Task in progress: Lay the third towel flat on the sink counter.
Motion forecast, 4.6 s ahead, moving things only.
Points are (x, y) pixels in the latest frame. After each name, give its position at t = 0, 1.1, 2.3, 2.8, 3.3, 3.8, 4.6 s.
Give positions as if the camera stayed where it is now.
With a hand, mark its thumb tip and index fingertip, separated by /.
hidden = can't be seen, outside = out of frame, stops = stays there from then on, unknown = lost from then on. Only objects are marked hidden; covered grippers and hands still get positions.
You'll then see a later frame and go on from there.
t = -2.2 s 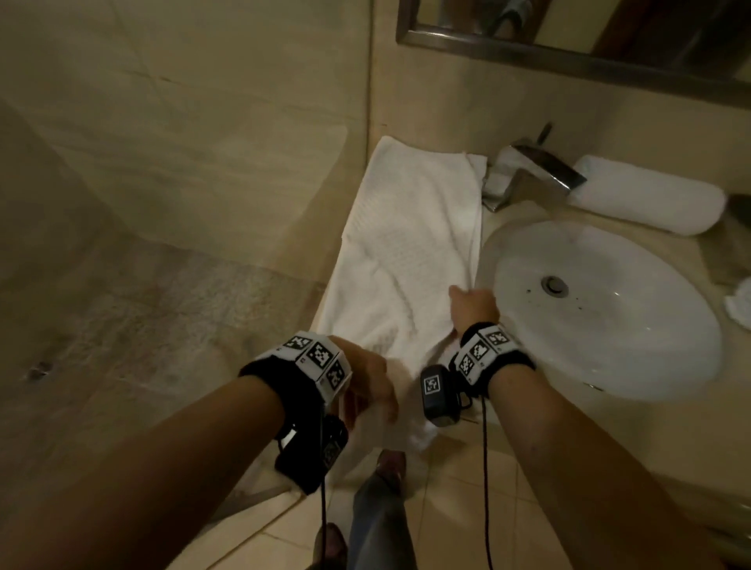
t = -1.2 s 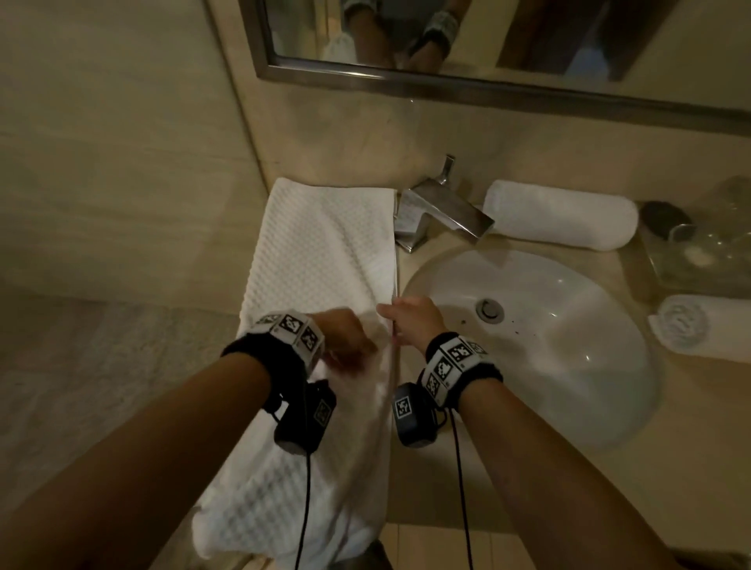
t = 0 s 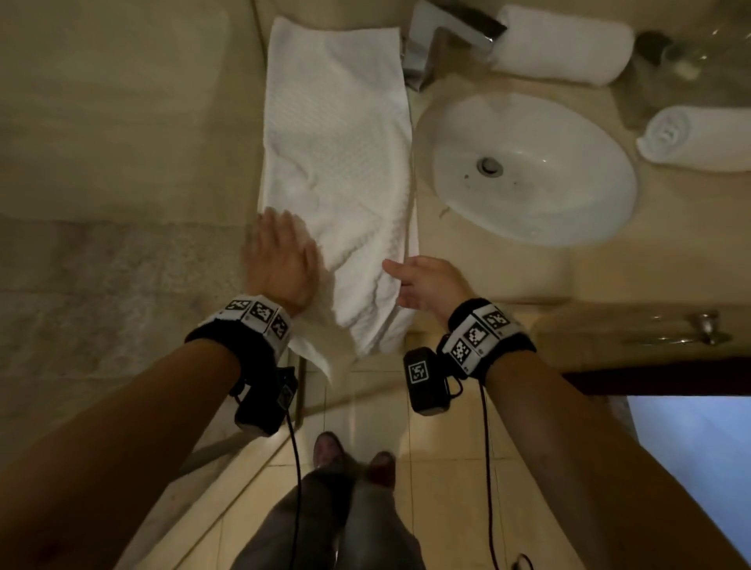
white textured towel: (340, 194) (341, 211) (340, 217) (341, 211) (344, 194) (341, 153) (339, 152)
left hand: (312, 245)/(286, 216) (289, 290)/(278, 302) (256, 289)/(241, 282) (274, 224)/(259, 212) (306, 141)/(293, 124) (290, 71)/(263, 74) (289, 62)/(263, 57)
right hand: (382, 262)/(392, 269) (411, 306)/(412, 316) (416, 304)/(424, 307) (415, 239)/(411, 233) (383, 132)/(378, 120) (375, 62)/(388, 49) (367, 56)/(376, 21)

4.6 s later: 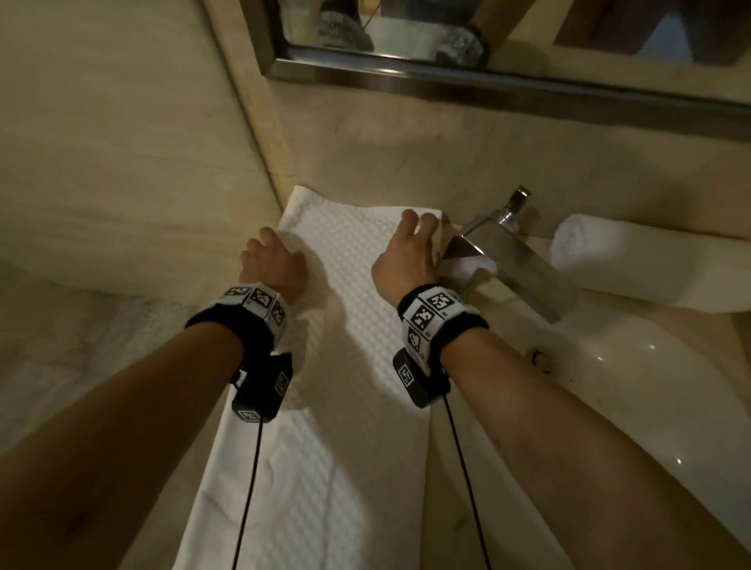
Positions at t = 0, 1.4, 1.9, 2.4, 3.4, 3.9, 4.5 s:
white textured towel: (340, 370) (311, 509) (300, 561) outside outside outside outside
left hand: (297, 253)/(270, 242) outside outside outside outside outside outside
right hand: (391, 259)/(409, 217) outside outside outside outside outside outside

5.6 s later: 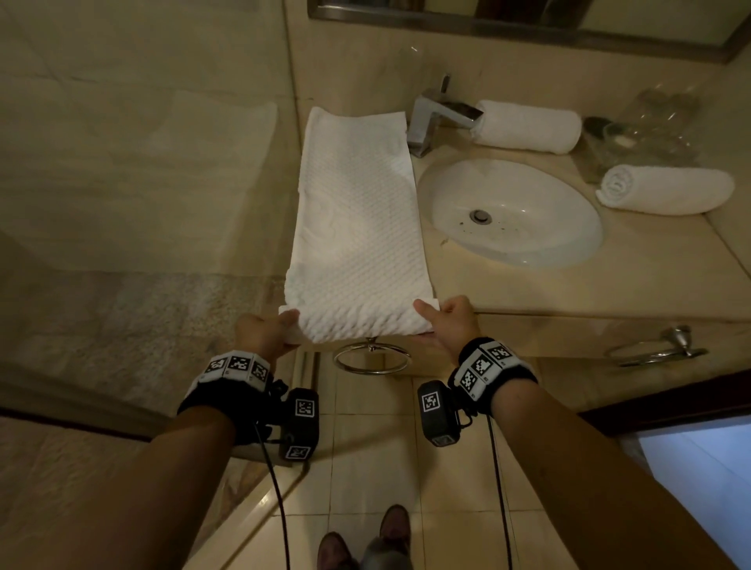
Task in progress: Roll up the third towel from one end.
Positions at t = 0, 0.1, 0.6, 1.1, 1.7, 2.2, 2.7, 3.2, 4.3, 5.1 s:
white textured towel: (358, 229) (359, 229) (359, 225) (359, 218) (362, 204) (362, 194) (364, 189) (364, 187) (358, 168) (356, 165)
left hand: (297, 313)/(286, 318) (301, 309)/(284, 300) (299, 325)/(301, 300) (304, 278)/(288, 286) (354, 300)/(363, 264) (345, 292)/(352, 251) (350, 258)/(347, 235) (358, 244)/(355, 227) (358, 228)/(356, 198) (363, 206)/(359, 199)
right hand: (412, 301)/(429, 308) (415, 300)/(432, 292) (425, 325)/(420, 299) (418, 275)/(424, 291) (409, 264)/(428, 245) (364, 278)/(371, 258) (374, 263)/(365, 233) (379, 261)/(365, 224) (361, 220)/(362, 203) (374, 221)/(363, 195)

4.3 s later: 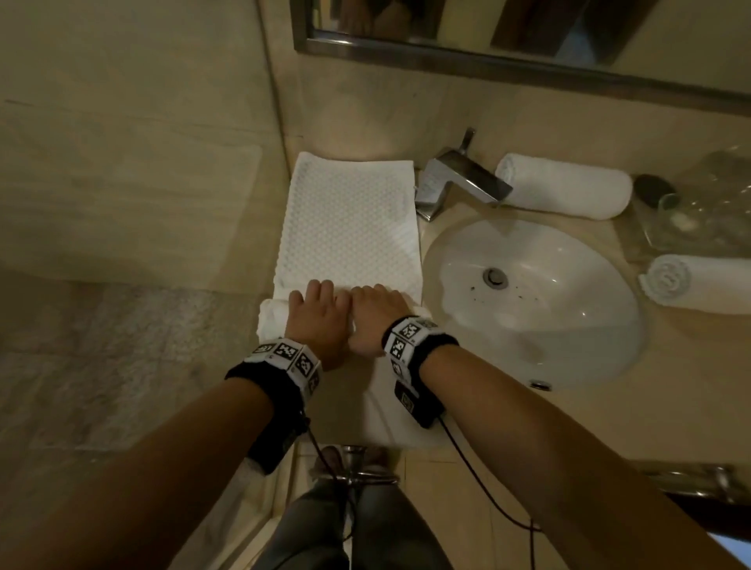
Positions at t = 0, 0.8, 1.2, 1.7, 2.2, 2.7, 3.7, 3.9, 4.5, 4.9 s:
white textured towel: (349, 259) (348, 250) (345, 266) (350, 280) (347, 276) (345, 270) (344, 274) (347, 282) (350, 302) (349, 288)
left hand: (345, 338)/(344, 296) (353, 305)/(349, 290) (346, 341)/(339, 298) (357, 362)/(338, 304) (344, 346)/(343, 299) (354, 331)/(342, 287) (351, 320)/(342, 283) (342, 326)/(343, 285) (347, 342)/(340, 296) (339, 340)/(343, 290)
right hand: (348, 330)/(352, 301) (365, 330)/(355, 288) (370, 345)/(374, 337) (346, 371)/(365, 318) (367, 356)/(353, 302) (361, 337)/(354, 288) (367, 324)/(365, 312) (363, 331)/(362, 324) (335, 276)/(371, 293) (368, 344)/(350, 280)

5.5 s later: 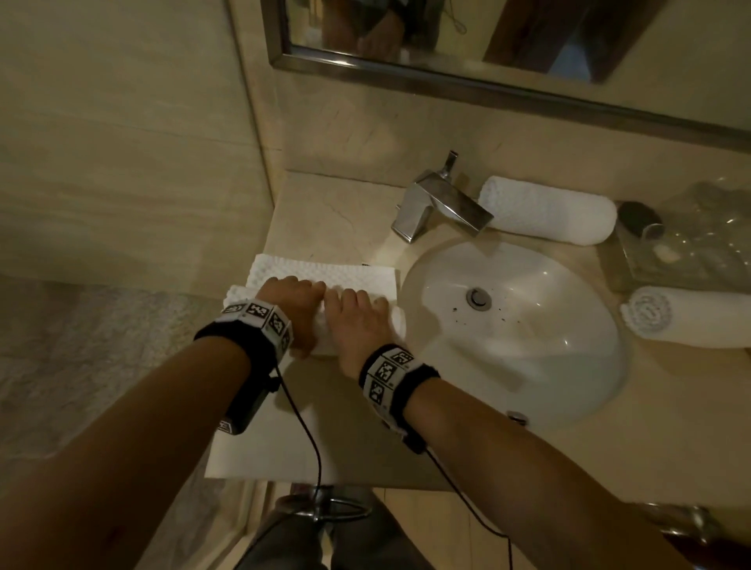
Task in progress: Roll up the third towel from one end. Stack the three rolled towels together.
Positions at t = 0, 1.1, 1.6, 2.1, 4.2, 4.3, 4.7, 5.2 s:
white textured towel: (320, 308) (323, 309) (334, 289) (333, 282) (322, 187) (323, 190) (320, 181) (328, 180)
left hand: (304, 348)/(318, 296) (347, 337)/(325, 286) (309, 315)/(319, 271) (306, 275)/(274, 248) unknown
right hand: (348, 351)/(331, 292) (340, 338)/(337, 295) (339, 311)/(358, 271) (357, 255)/(392, 262) (371, 153)/(373, 177) (365, 146)/(372, 179) (344, 166)/(385, 182) (372, 168)/(378, 177)

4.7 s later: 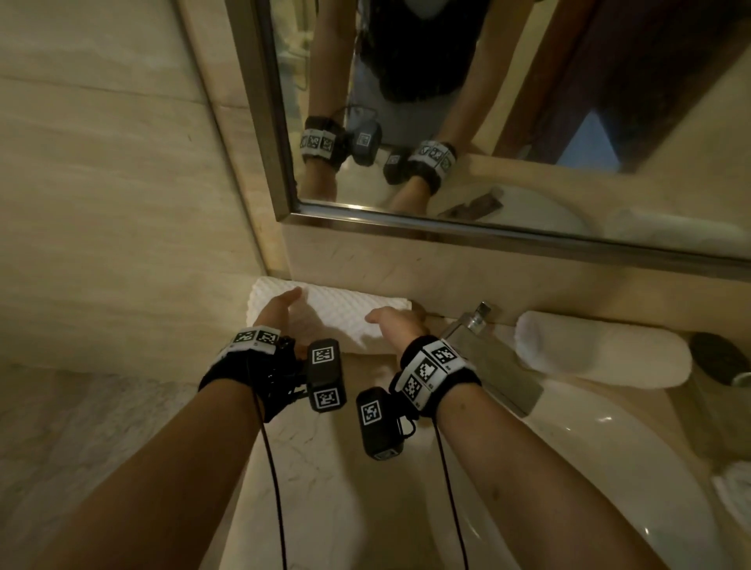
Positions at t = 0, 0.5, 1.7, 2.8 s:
rolled white towel: (736, 491) (736, 491) outside outside
left hand: (310, 288)/(313, 311) (352, 325)/(332, 310) outside/(681, 468) (667, 454)/(677, 473)
right hand: (358, 313)/(405, 317) (390, 335)/(398, 331) outside outside

